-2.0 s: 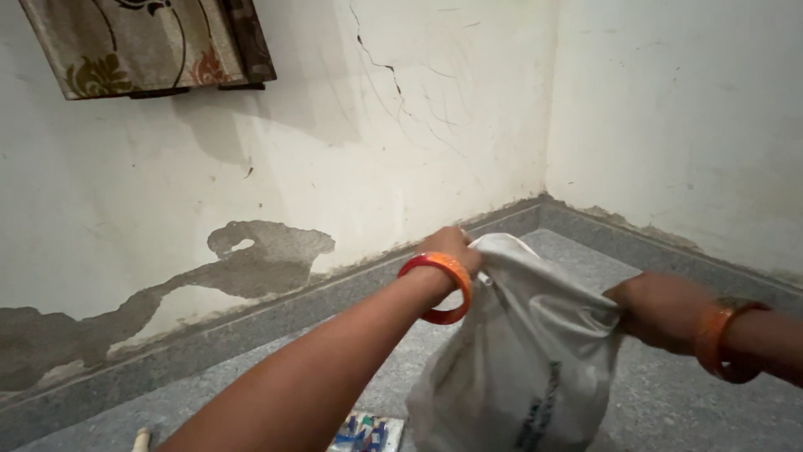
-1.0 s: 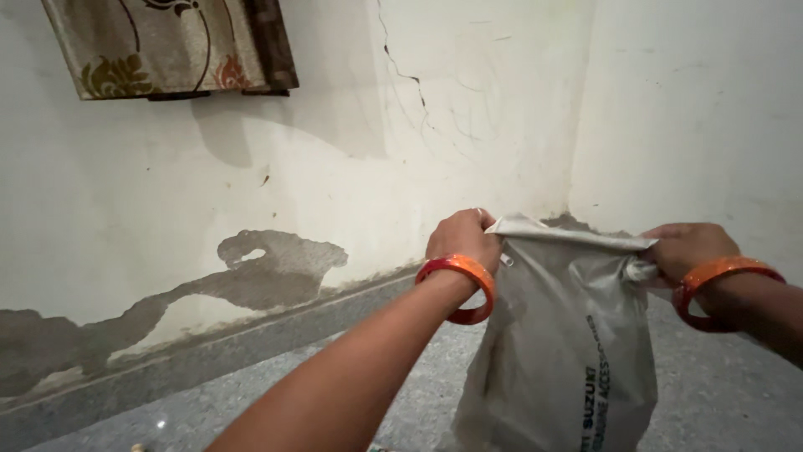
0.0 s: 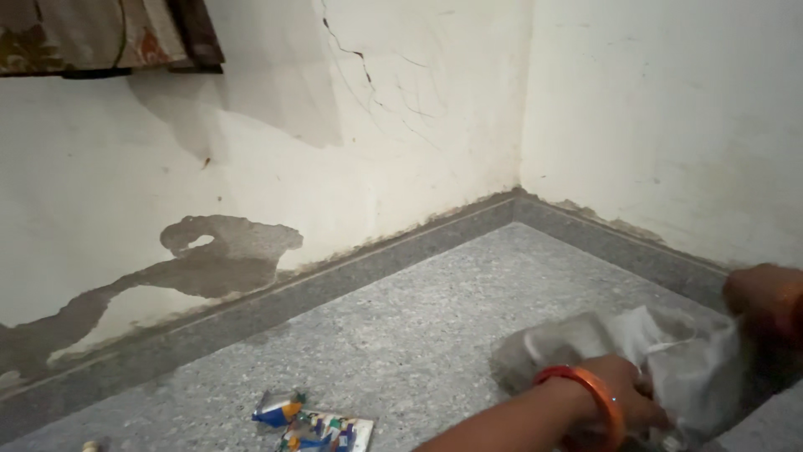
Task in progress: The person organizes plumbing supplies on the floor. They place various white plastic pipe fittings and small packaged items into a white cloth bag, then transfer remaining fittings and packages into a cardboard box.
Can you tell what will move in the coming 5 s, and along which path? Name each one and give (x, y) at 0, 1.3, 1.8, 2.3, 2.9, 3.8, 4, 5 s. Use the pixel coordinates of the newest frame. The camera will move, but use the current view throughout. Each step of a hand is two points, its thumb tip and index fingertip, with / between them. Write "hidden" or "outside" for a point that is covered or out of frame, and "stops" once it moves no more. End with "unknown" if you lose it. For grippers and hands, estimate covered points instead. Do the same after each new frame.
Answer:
white cloth bag: (627, 370) hidden hidden (577, 408) stops
left hand: (665, 413)/(647, 400) (452, 284)/(454, 286) (442, 286)/(442, 274) (485, 288)/(481, 273) (547, 312)/(553, 296) outside outside outside
right hand: (693, 302)/(690, 271) (504, 265)/(498, 251) (466, 294)/(466, 277) (503, 300)/(504, 278) (607, 341)/(618, 315) outside outside outside

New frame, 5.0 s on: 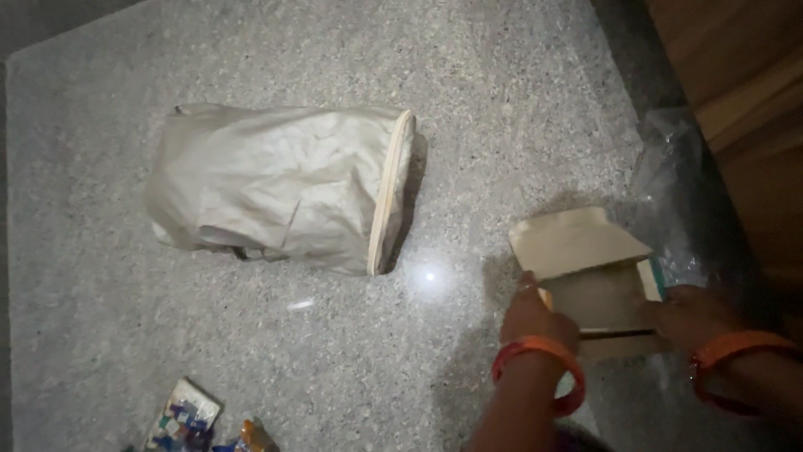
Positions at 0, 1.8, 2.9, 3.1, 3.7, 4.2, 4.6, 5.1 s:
open cardboard box: (592, 291) (262, 374) (147, 334) (142, 334) (150, 325) (164, 337) (143, 339) (132, 355)
left hand: (551, 320)/(529, 276) (224, 432)/(194, 406) (137, 382)/(106, 382) (137, 377)/(105, 378) (141, 359)/(138, 360) (142, 378)/(137, 366) (139, 397)/(120, 377) outside
right hand: (640, 308)/(655, 314) (339, 332)/(356, 308) (190, 293)/(210, 270) (182, 299)/(199, 277) (176, 302)/(183, 275) (179, 306)/(163, 275) (161, 315)/(147, 282) (127, 337)/(121, 308)

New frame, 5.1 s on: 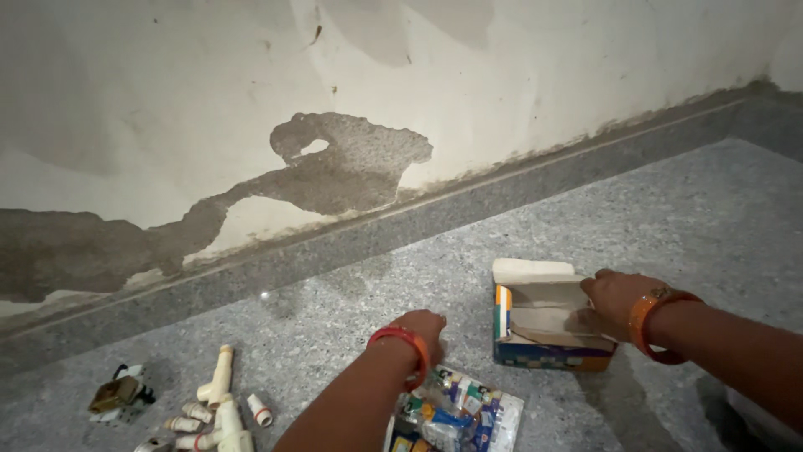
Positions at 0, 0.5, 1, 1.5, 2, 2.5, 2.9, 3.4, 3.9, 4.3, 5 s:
open cardboard box: (550, 320) (564, 329) (566, 332) (561, 336) (566, 332) (562, 331) (564, 324) (565, 320) (561, 313) (563, 314) (569, 324)
blue and orange plastic packet: (413, 348) (420, 342) (428, 336) (520, 286) (599, 289) (565, 309) (581, 309) (588, 318) (582, 315) (576, 320) (601, 335)
left hand: (434, 352)/(439, 332) (430, 384)/(430, 350) (423, 349)/(419, 338) (507, 268)/(504, 265) (559, 320)/(549, 301) (563, 365)/(536, 338) (538, 350)/(525, 323) (550, 374)/(536, 327) (541, 369)/(533, 325) (541, 369)/(535, 327) (489, 340)/(503, 296)
right hand: (578, 316)/(594, 299) (581, 319)/(598, 307) (579, 318)/(595, 304) (538, 279)/(538, 261) (601, 267)/(611, 278) (584, 331)/(572, 298) (595, 286)/(613, 285) (605, 327)/(607, 298) (585, 332)/(595, 300) (592, 327)/(598, 314) (577, 307)/(578, 303)

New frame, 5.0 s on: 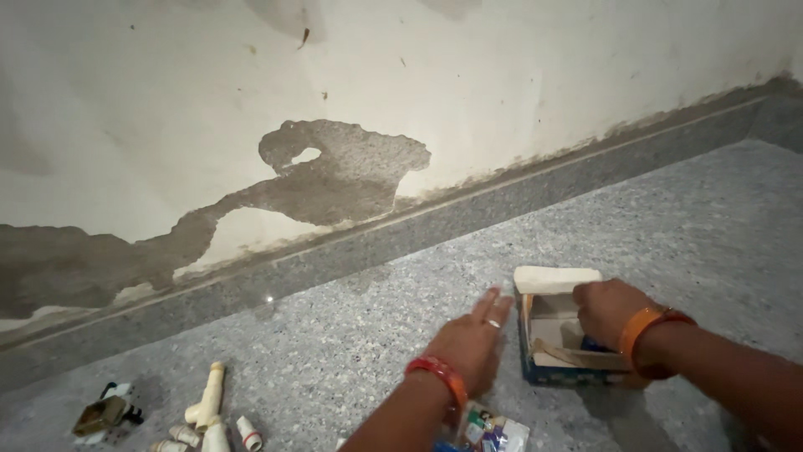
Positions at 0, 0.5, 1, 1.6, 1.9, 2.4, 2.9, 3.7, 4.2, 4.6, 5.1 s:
open cardboard box: (573, 333) (591, 334) (586, 337) (584, 340) (589, 349) (596, 351) (590, 339) (576, 322) (576, 327) (590, 332) (590, 332)
clear packet with white perforated part: (451, 443) (451, 443) (449, 451) (495, 396) (534, 334) (614, 294) (600, 314) (564, 327) (558, 329) (567, 332) (579, 337)
left hand: (488, 351)/(503, 304) outside/(435, 424) outside/(446, 423) (496, 372)/(487, 372) (525, 314)/(512, 313) (542, 340)/(555, 319) (542, 345)/(538, 339) (542, 343)/(534, 342) (518, 329)/(525, 312) (495, 332)/(498, 319) (388, 409)/(380, 406)
right hand: (581, 314)/(582, 310) (571, 287)/(578, 287) (566, 280)/(578, 279) (560, 301)/(567, 294) (575, 334)/(526, 286) (615, 275)/(631, 275) (596, 313)/(596, 300) (580, 338)/(576, 329) (567, 323)/(570, 319) (544, 336)/(562, 329) (468, 398)/(483, 400)

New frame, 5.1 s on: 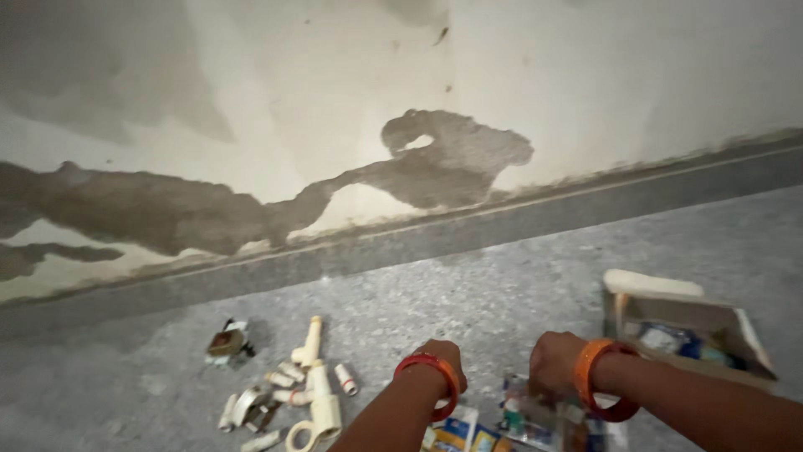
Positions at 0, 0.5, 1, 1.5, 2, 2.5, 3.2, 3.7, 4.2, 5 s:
flat white packet with blue and yellow label: (452, 433) (452, 433) (457, 450) (495, 333) (615, 312) (699, 318) (678, 326) (690, 315) (691, 321) (681, 319)
left hand: (452, 384)/(442, 381) (418, 435)/(405, 431) (449, 417)/(433, 433) (479, 295)/(468, 323) (571, 283)/(575, 288) (646, 293)/(650, 303) (644, 298)/(636, 296) (682, 329)/(650, 328) (668, 344)/(648, 348) (664, 352)/(644, 331)
right hand: (533, 387)/(547, 392) (481, 410)/(489, 401) (479, 431)/(485, 420) (513, 326)/(512, 321) (623, 321)/(621, 307) (720, 321)/(729, 310) (697, 324)/(719, 327) (732, 329)/(738, 309) (717, 331)/(696, 296) (686, 361)/(677, 290)

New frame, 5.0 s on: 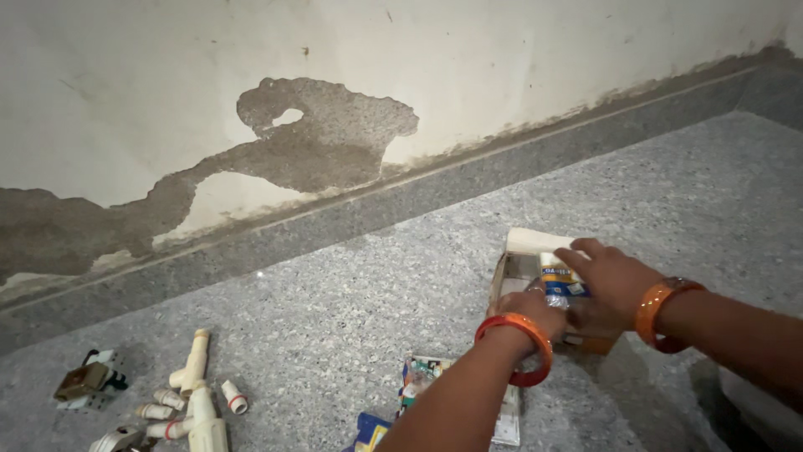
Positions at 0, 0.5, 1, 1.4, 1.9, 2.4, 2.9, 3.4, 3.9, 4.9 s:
flat white packet with blue and yellow label: (563, 279) (556, 290) (559, 293) (551, 304) (557, 298) (564, 303) (584, 303) (584, 303) (584, 303) hidden
small blue packet with yellow label: (370, 434) (370, 434) (370, 434) (370, 434) (370, 434) (370, 434) (370, 434) (370, 434) outside (477, 310)
left hand: (558, 313)/(542, 296) (543, 308)/(537, 294) (540, 323)/(541, 296) (554, 334)/(544, 311) (562, 339)/(558, 325) (518, 299)/(525, 294) (421, 384)/(416, 384) (384, 415)/(366, 423) (393, 423)/(375, 434) (485, 291)/(468, 288)
right hand: (575, 318)/(563, 253) (554, 324)/(558, 254) (562, 324)/(562, 277) (561, 323)/(540, 297) (581, 325)/(573, 316) (571, 305)/(575, 299) (475, 350)/(484, 355) (437, 419)/(450, 415) (455, 446)/(449, 435) (505, 286)/(515, 296)

